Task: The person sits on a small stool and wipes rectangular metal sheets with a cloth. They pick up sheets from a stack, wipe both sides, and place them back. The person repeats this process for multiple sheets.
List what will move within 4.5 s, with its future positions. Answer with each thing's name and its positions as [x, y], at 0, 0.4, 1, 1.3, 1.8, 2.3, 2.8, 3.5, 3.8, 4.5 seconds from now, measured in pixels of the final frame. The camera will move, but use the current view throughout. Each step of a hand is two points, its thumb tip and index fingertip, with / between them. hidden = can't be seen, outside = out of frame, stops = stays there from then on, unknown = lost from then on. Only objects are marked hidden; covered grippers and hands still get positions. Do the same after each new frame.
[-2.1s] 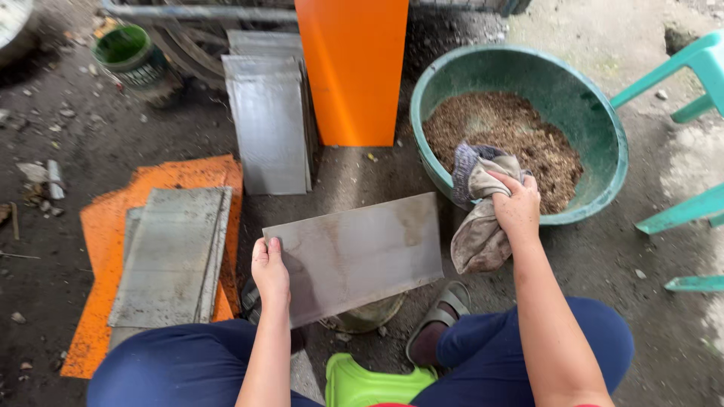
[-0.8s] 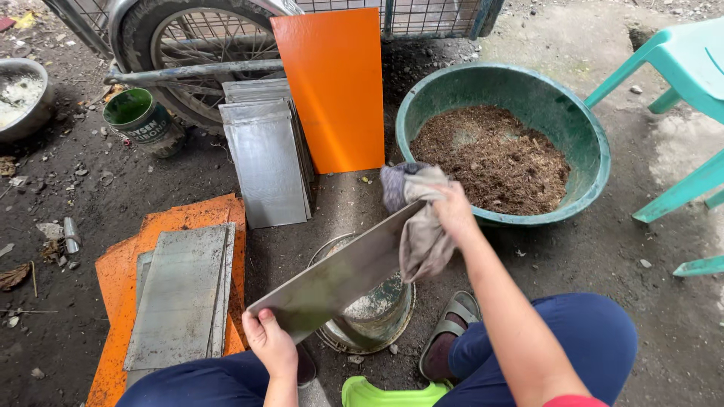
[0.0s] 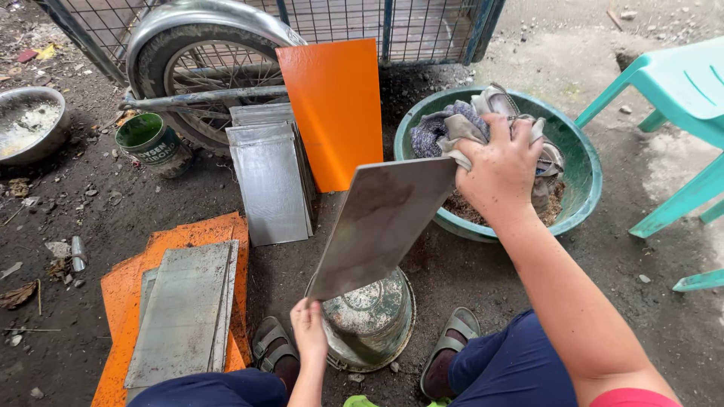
crumpled grey and blue cloth: [481, 136] [444, 162] [444, 200] [409, 280] [452, 237] [414, 231] [456, 252] [448, 276] [367, 275] [460, 235]
rectangular metal sheet with brown stain: [379, 224] [371, 242] [379, 236] [380, 241] [336, 258] [311, 293] [298, 270] [330, 290] [354, 298] [360, 300]
left hand: [316, 300]/[315, 293] [323, 249]/[299, 215] [391, 210]/[367, 216] [385, 216]/[363, 224] [255, 270]/[260, 260] [228, 326]/[232, 322] [203, 298]/[214, 311] [255, 318]/[267, 311] [286, 321]/[296, 319] [288, 324]/[296, 324]
right hand: [463, 161]/[460, 151] [424, 189]/[421, 175] [465, 185]/[459, 172] [415, 254]/[412, 234] [466, 217]/[462, 204] [407, 247]/[409, 235] [469, 237]/[463, 224] [453, 260]/[448, 244] [361, 296]/[342, 272] [443, 225]/[449, 223]

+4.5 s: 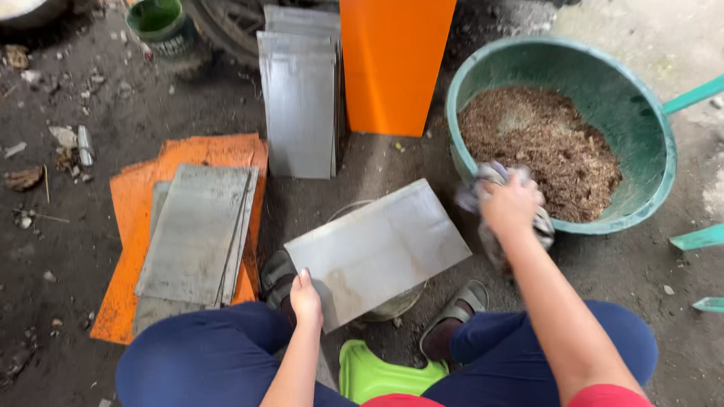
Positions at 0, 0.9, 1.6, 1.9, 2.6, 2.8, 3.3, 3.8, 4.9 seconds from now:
crumpled grey and blue cloth: [501, 209] [527, 216] [370, 266] [366, 271] [356, 276] [378, 206] [422, 221] [396, 256] [398, 249]
rectangular metal sheet with brown stain: [377, 252] [361, 215] [385, 247] [375, 247] [368, 240] [364, 245] [270, 126] [313, 115] [285, 115]
left hand: [301, 262]/[308, 262] [280, 224]/[285, 229] [335, 311]/[316, 281] [350, 316]/[350, 313] [337, 290]/[332, 278] [335, 293]/[329, 281] [191, 190]/[185, 180] [270, 108]/[279, 107] [167, 176]/[166, 172]
right hand: [485, 195]/[492, 193] [545, 200]/[541, 177] [364, 290]/[343, 271] [361, 300]/[352, 290] [347, 305]/[335, 289] [372, 213]/[367, 192] [426, 245]/[409, 228] [390, 292]/[370, 270] [392, 280]/[373, 263]

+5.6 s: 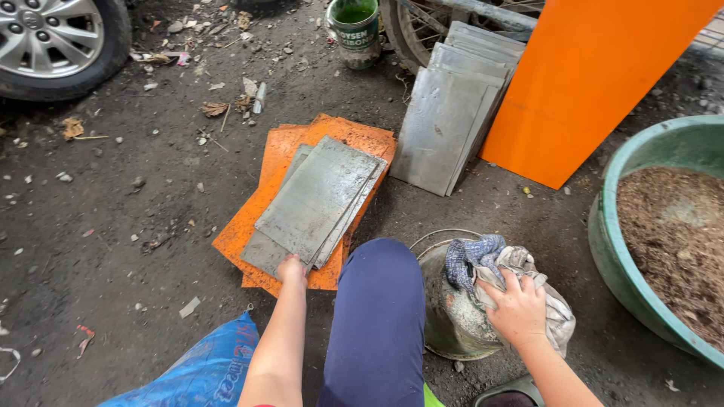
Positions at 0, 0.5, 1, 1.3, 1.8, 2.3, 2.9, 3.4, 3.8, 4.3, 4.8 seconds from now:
crumpled grey and blue cloth: [506, 283] [505, 285] [504, 284] [504, 283] [501, 283] [672, 300] [478, 260] [594, 300] [627, 295] [576, 275] [478, 262]
rectangular metal sheet: [316, 199] [318, 196] [322, 191] [322, 190] [299, 175] [441, 173] [498, 292] [494, 297] [488, 292] [482, 293] [492, 292]
left hand: [297, 242]/[294, 242] [309, 243]/[304, 247] [333, 235]/[340, 243] [321, 234]/[328, 241] [278, 209]/[267, 205] [350, 227]/[348, 221] [407, 270]/[407, 275] [415, 280]/[410, 282] [408, 266]/[404, 270] [418, 269]/[421, 269] [422, 271]/[423, 272]
right hand: [492, 305]/[479, 280] [489, 305]/[477, 281] [487, 308]/[475, 281] [485, 307]/[474, 282] [482, 307]/[471, 278] [715, 285]/outside [458, 278]/[462, 256] [590, 313]/[602, 312] [623, 288]/[622, 269] [544, 273]/[558, 255] [464, 275]/[472, 256]

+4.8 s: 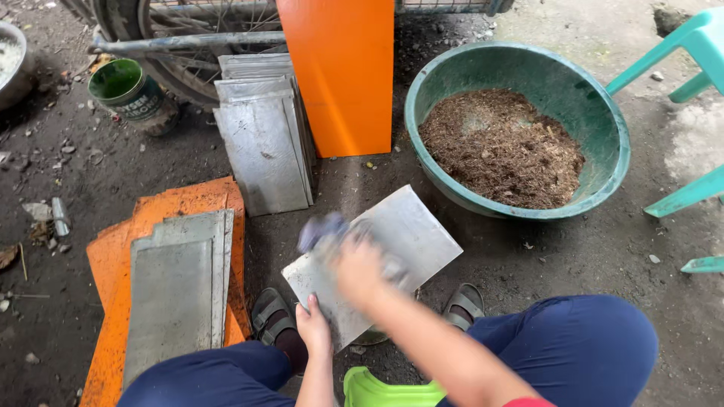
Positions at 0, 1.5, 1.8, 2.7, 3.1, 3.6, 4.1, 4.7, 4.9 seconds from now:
crumpled grey and blue cloth: [348, 249] [330, 283] [409, 271] [415, 208] [390, 204] [320, 273] [343, 249] [505, 235] [512, 216]
rectangular metal sheet: [372, 266] [364, 254] [375, 257] [368, 262] [368, 263] [378, 251] [381, 256] [373, 255] [369, 253]
left hand: [309, 287]/[313, 286] [340, 331]/[340, 322] [334, 325]/[337, 319] [340, 247]/[352, 251] [252, 245]/[246, 232] [329, 309]/[327, 307] [331, 315]/[325, 308] [313, 314]/[285, 291] [376, 280]/[384, 255]
right hand: [344, 267]/[342, 247] [326, 318]/[311, 311] [428, 295]/[404, 302] [435, 208]/[427, 181] [383, 216]/[371, 195] [307, 301]/[306, 290] [323, 267]/[322, 255] [488, 204]/[483, 192] [525, 201]/[521, 177]

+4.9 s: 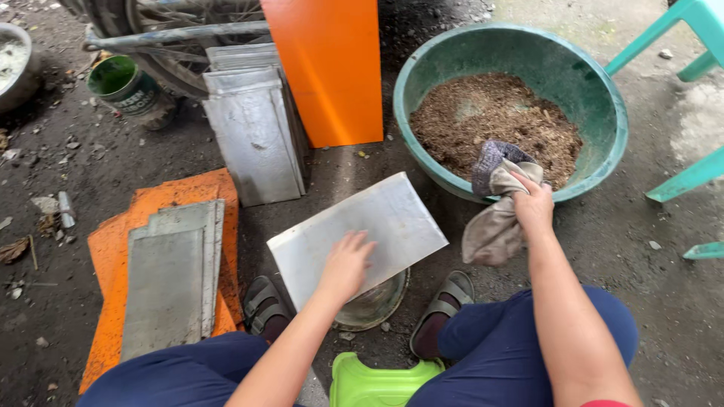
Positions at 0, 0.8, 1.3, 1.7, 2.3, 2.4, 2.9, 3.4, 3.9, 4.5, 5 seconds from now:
crumpled grey and blue cloth: [500, 201] [505, 184] [383, 211] [366, 231] [369, 214] [321, 265] [445, 205] [314, 240] [423, 195] [315, 277] [474, 226]
rectangular metal sheet: [356, 241] [286, 218] [338, 279] [346, 280] [349, 272] [354, 269] [351, 271] [357, 268] [355, 267] [357, 259] [353, 257]
left hand: [364, 267]/[371, 243] [276, 126]/[271, 130] [256, 270]/[261, 279] [273, 281]/[270, 293] [278, 276]/[278, 292] [277, 274]/[276, 291] [276, 276]/[275, 292] [277, 275]/[282, 285] [281, 275]/[285, 283] [276, 272]/[281, 265] [280, 252]/[284, 252]
right hand: [513, 186]/[510, 161] [520, 180]/[522, 154] [363, 220]/[359, 199] [344, 247]/[342, 233] [355, 227]/[361, 216] [305, 284]/[306, 272] [444, 209]/[438, 199] [318, 265]/[315, 255] [419, 191]/[421, 187] [317, 304]/[302, 290] [479, 201]/[479, 181]

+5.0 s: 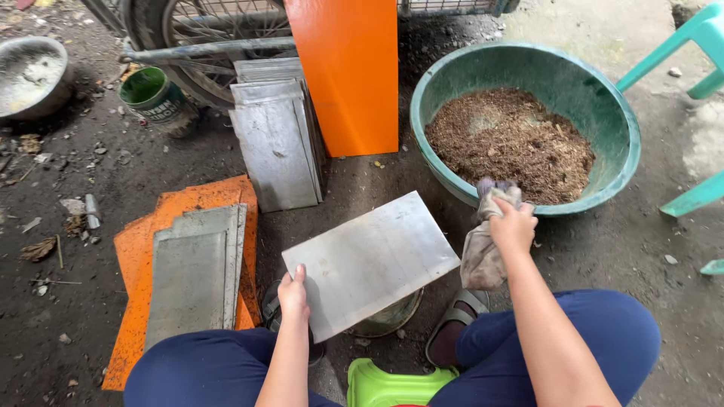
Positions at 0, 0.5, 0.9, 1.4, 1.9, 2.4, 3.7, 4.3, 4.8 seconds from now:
crumpled grey and blue cloth: [490, 235] [490, 225] [492, 221] [343, 273] [521, 231] [340, 272] [350, 283] [421, 219] [433, 239]
rectangular metal sheet: [370, 263] [371, 261] [379, 253] [381, 251] [373, 267] [378, 278] [375, 274] [367, 275] [360, 271]
left hand: [299, 257]/[303, 257] [358, 315]/[369, 308] [312, 296]/[309, 272] [333, 298]/[332, 290] [320, 295]/[317, 287] [307, 283]/[308, 282] [306, 291]/[310, 284] [307, 290]/[313, 287] [295, 295]/[301, 290]
right hand: [495, 211]/[494, 192] [503, 204]/[505, 183] [503, 204]/[499, 182] [324, 302]/[316, 290] [494, 199]/[496, 182] [326, 290]/[320, 272] [352, 302]/[355, 295] [408, 223]/[425, 215] [433, 258]/[432, 249]

